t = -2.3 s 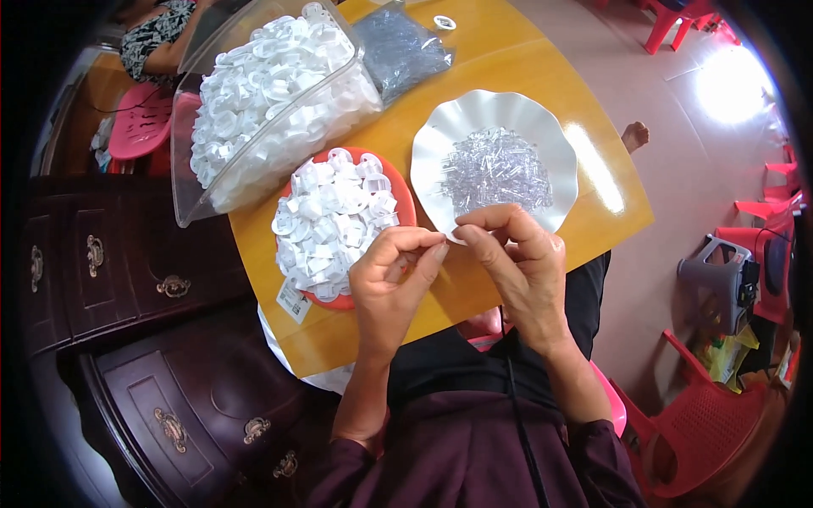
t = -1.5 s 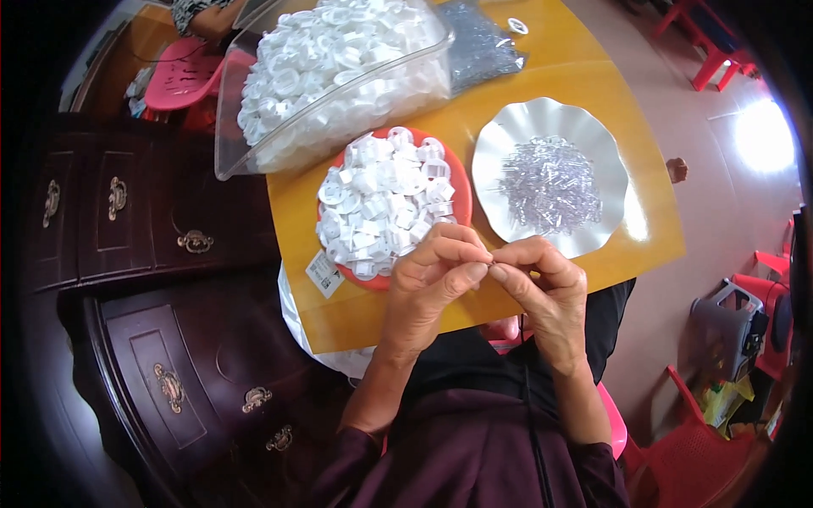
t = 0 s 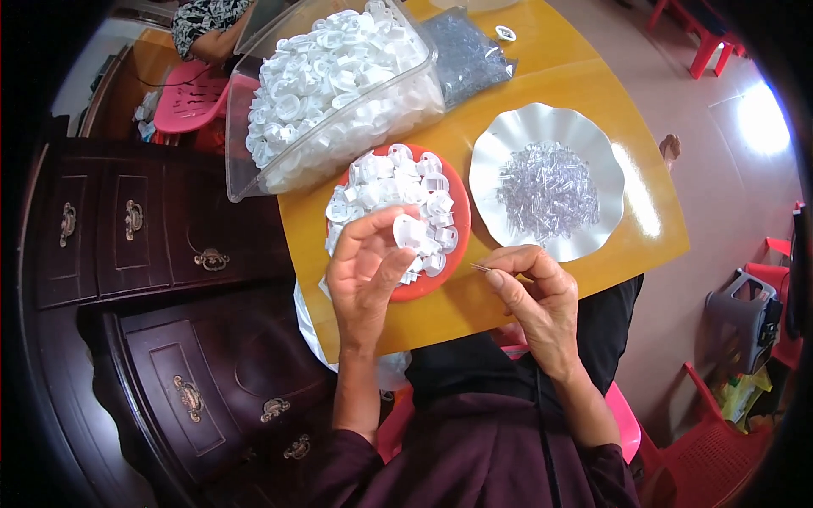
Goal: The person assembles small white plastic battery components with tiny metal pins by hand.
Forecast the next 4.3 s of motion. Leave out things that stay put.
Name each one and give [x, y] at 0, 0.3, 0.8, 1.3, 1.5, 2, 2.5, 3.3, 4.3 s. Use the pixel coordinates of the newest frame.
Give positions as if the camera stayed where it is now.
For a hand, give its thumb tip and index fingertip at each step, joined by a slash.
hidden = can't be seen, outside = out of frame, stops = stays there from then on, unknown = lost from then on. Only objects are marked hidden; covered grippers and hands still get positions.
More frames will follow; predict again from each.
small white plastic battery component: [410, 232] [448, 243] [462, 253] [462, 254] [462, 256] [464, 259] [469, 264] [478, 265] [487, 274]
left hand: [414, 249]/[397, 211] [443, 264]/[438, 217] [462, 278]/[449, 236] [462, 281]/[450, 245] [460, 282]/[449, 253] [459, 283]/[451, 261] [467, 289]/[460, 261] [477, 290]/[470, 264] [485, 294]/[484, 274]
right hand: [490, 275]/[490, 271] [486, 278]/[492, 274] [498, 266]/[499, 266] [494, 269]/[494, 268] [493, 271]/[494, 269] [491, 271]/[495, 268] [500, 269]/[500, 267] [509, 264]/[502, 261] [506, 272]/[505, 276]

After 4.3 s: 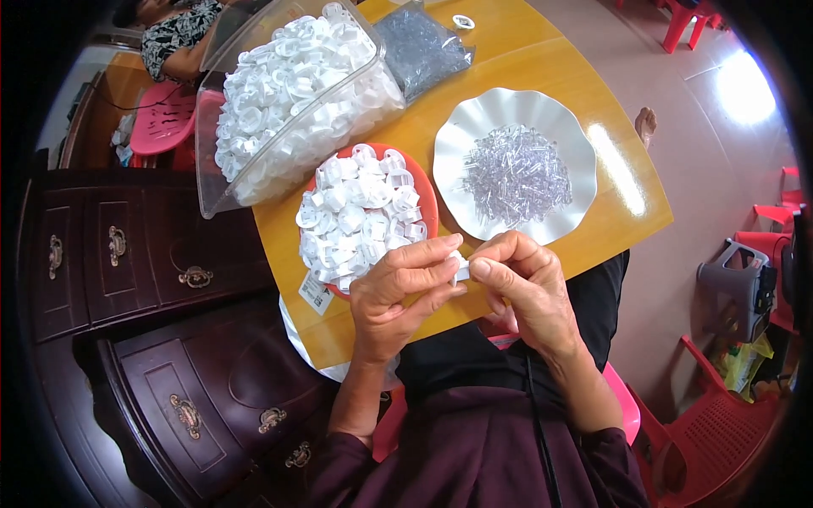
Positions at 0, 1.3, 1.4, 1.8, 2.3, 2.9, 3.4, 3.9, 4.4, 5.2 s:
tiny metal pin: hidden hidden hidden hidden [488, 223] [467, 252] [444, 275] [482, 266] [449, 260] [434, 245]
left hand: [459, 287]/[454, 266] [257, 78]/[248, 52] [256, 79]/[248, 54] [307, 144]/[299, 116] [471, 247]/[472, 224] [462, 268]/[455, 251] [434, 280]/[430, 273] [411, 204]/[409, 183] [407, 237]/[392, 204] [422, 255]/[402, 226]
right hand: [477, 263]/[477, 266] [547, 174]/[552, 159] [546, 176]/[551, 162] [542, 188]/[548, 173] [506, 220]/[502, 212] [468, 251]/[474, 243] [451, 282]/[456, 271] [490, 272]/[499, 270] [459, 268]/[470, 261] [445, 254]/[451, 246]

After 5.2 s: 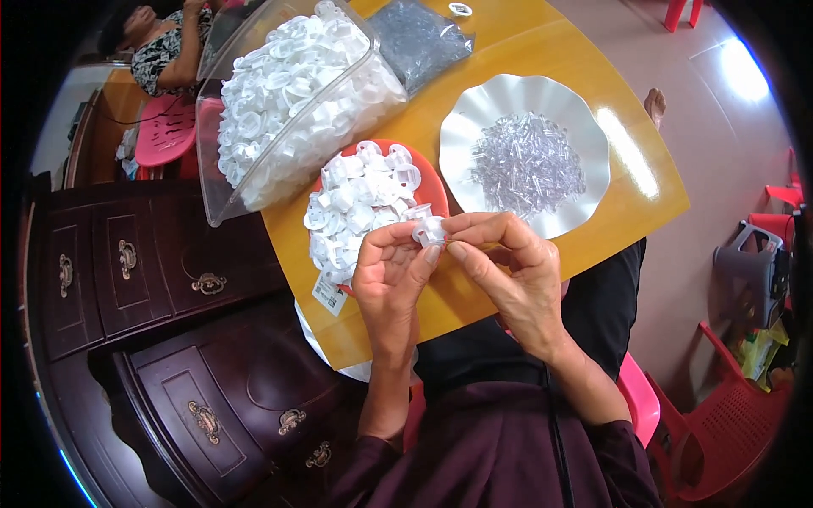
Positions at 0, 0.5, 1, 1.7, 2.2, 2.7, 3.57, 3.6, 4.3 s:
small white plastic battery component: [429, 232] [433, 233] [435, 234] [437, 236] [440, 238] [442, 238] [457, 252] [456, 252] [469, 255]
left hand: [434, 251]/[411, 223] [443, 250]/[413, 213] [444, 254]/[416, 220] [446, 255]/[418, 220] [448, 257]/[419, 222] [455, 258]/[426, 229] [454, 279]/[442, 228] [454, 278]/[442, 228] [468, 279]/[463, 241]
right hand: [457, 250]/[463, 242] [458, 247]/[467, 240] [459, 248]/[468, 241] [461, 251]/[467, 243] [463, 253]/[468, 245] [464, 252]/[472, 243] [482, 251]/[483, 245] [482, 250]/[483, 244] [487, 259]/[490, 259]

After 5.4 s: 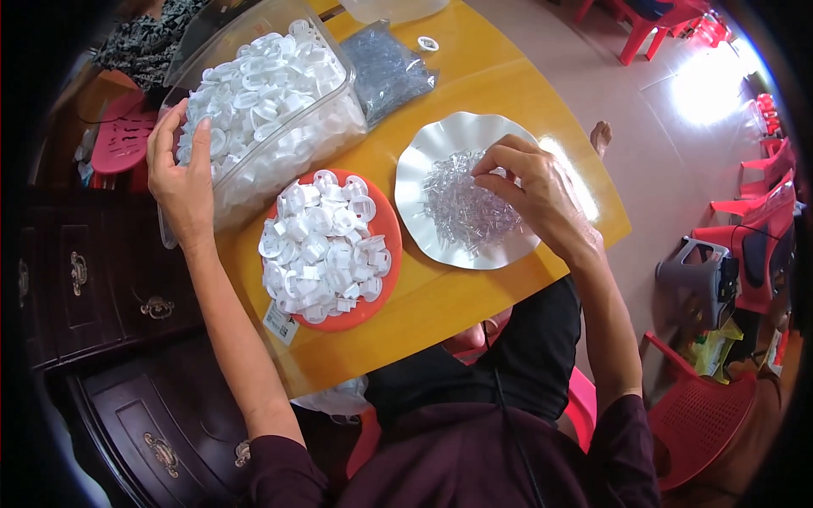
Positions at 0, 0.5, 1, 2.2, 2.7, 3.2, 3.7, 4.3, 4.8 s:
small white plastic battery component: hidden hidden hidden [321, 323] [404, 279] [414, 265] [400, 264] [403, 267] [409, 270]
tiny metal pin: hidden [437, 259] [416, 304] [397, 317] [408, 302] [417, 298] [421, 283] [423, 276] [428, 277]
left hand: [203, 119]/[186, 102] [357, 265]/[352, 240] [409, 311]/[403, 303] [330, 326]/[323, 321] [389, 296]/[384, 281] [393, 282]/[393, 248] [388, 279]/[386, 236] [389, 283]/[392, 238] [394, 284]/[400, 240]
right hand: [485, 179]/[485, 174] [458, 251]/[455, 251] [423, 309]/[426, 302] [409, 320]/[412, 314] [420, 309]/[425, 299] [430, 307]/[436, 295] [431, 290]/[434, 281] [429, 284]/[435, 276] [435, 287]/[441, 277]

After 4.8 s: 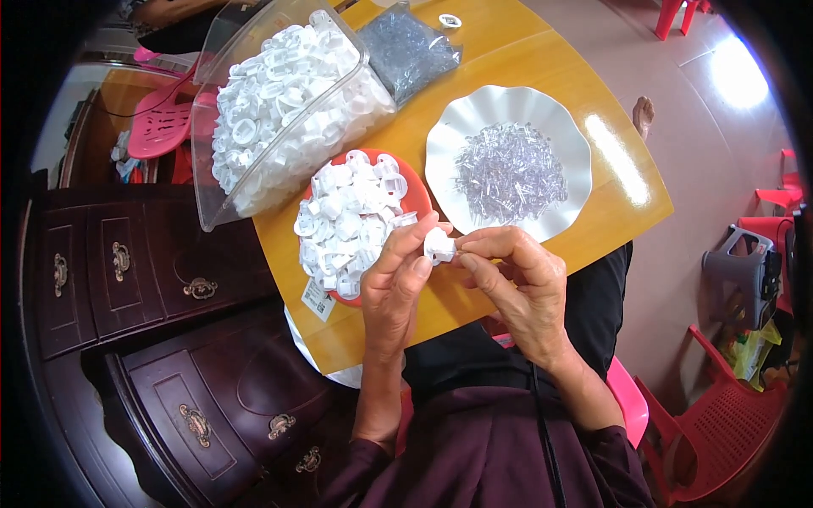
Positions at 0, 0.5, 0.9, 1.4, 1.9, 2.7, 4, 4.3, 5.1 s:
small white plastic battery component: [440, 246] [443, 251] [455, 256] [465, 264] [320, 172] hidden hidden hidden hidden
left hand: [424, 260]/[430, 216] [432, 265]/[438, 223] [448, 273]/[448, 226] [460, 288]/[460, 238] [331, 196]/[315, 154] [405, 202]/[414, 172] [465, 252]/[477, 252] [455, 283]/[465, 274] [468, 327]/[463, 320]
right hand: [464, 264]/[470, 253] [470, 263]/[473, 254] [474, 265]/[477, 257] [480, 274]/[484, 270] [515, 227]/[522, 210] [521, 194]/[523, 183] [488, 248]/[480, 245] [474, 287]/[464, 273] [485, 324]/[489, 313]

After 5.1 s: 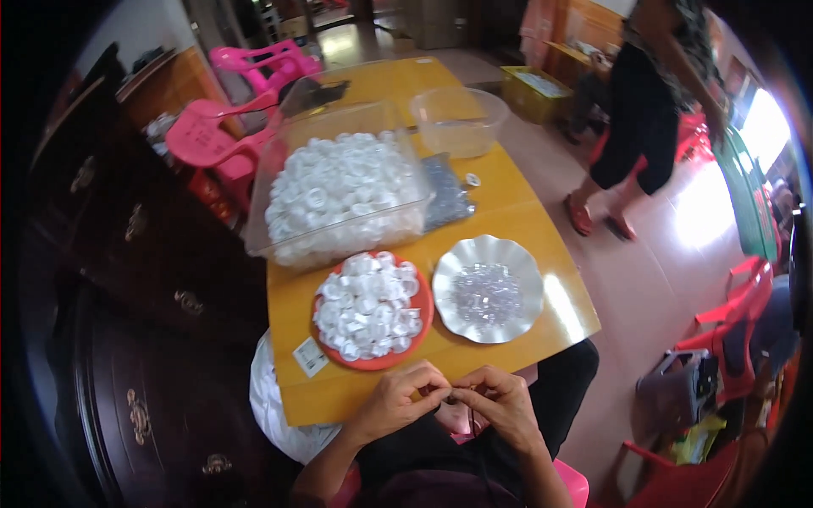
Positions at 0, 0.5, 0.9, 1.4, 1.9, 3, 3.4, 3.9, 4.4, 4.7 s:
small white plastic battery component: hidden hidden hidden hidden hidden hidden hidden [357, 263] [365, 300] [382, 330]
tiny metal pin: [451, 390] [434, 392] hidden hidden hidden hidden hidden hidden [444, 369] [409, 352]
left hand: [444, 391]/[441, 385] [382, 384]/[378, 380] [323, 297]/[312, 276] [341, 281]/[333, 266] [362, 282]/[356, 266] [357, 271]/[351, 243] [354, 273]/[352, 255] [350, 267]/[350, 258] [353, 298]/[353, 289] [372, 328]/[373, 308]
right hand: [456, 391]/[459, 385] [440, 393]/[441, 392] [473, 404]/[474, 403] [396, 369]/[399, 365] [383, 355]/[387, 352] [712, 264]/[708, 256] [776, 238]/[774, 236] [484, 366]/[485, 364] [455, 374]/[455, 368] [422, 357]/[422, 347]

